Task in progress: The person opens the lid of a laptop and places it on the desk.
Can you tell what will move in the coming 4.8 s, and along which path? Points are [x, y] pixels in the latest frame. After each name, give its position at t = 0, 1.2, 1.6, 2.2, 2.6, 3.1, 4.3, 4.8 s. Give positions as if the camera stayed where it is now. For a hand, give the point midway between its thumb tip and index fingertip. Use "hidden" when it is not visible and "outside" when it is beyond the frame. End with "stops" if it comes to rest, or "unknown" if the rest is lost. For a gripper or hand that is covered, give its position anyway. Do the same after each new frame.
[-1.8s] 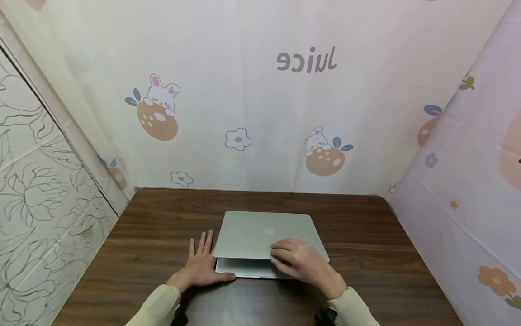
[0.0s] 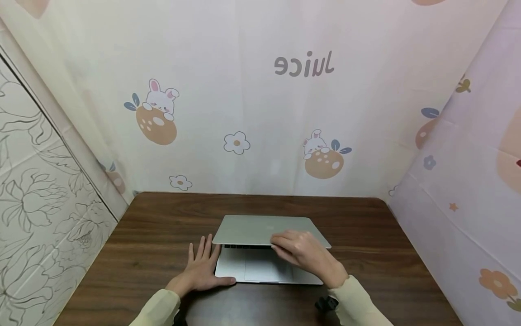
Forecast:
right hand: [279, 246] [280, 225] [280, 222] [280, 214] [280, 212] [280, 207] [280, 200] [280, 196]

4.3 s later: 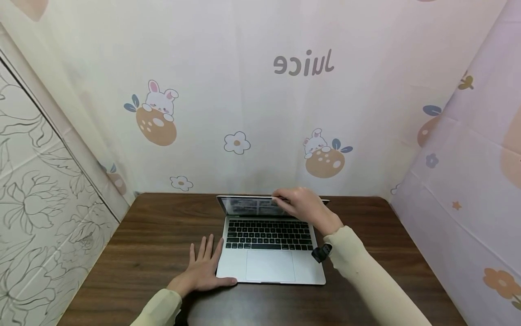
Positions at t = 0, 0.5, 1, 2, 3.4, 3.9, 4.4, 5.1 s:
right hand: [281, 200] [280, 196] [280, 192] [280, 189] [279, 185] [279, 183] stops

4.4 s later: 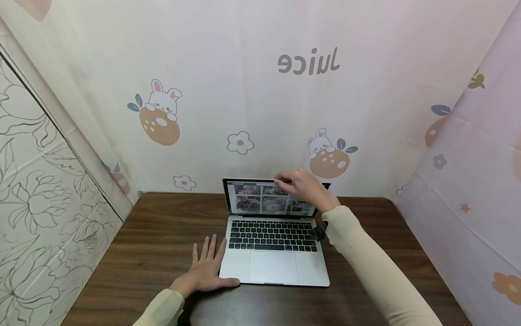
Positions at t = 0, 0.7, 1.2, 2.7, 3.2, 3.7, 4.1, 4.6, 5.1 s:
right hand: [283, 182] [282, 180] [282, 179] [281, 175] [281, 173] [282, 172] stops

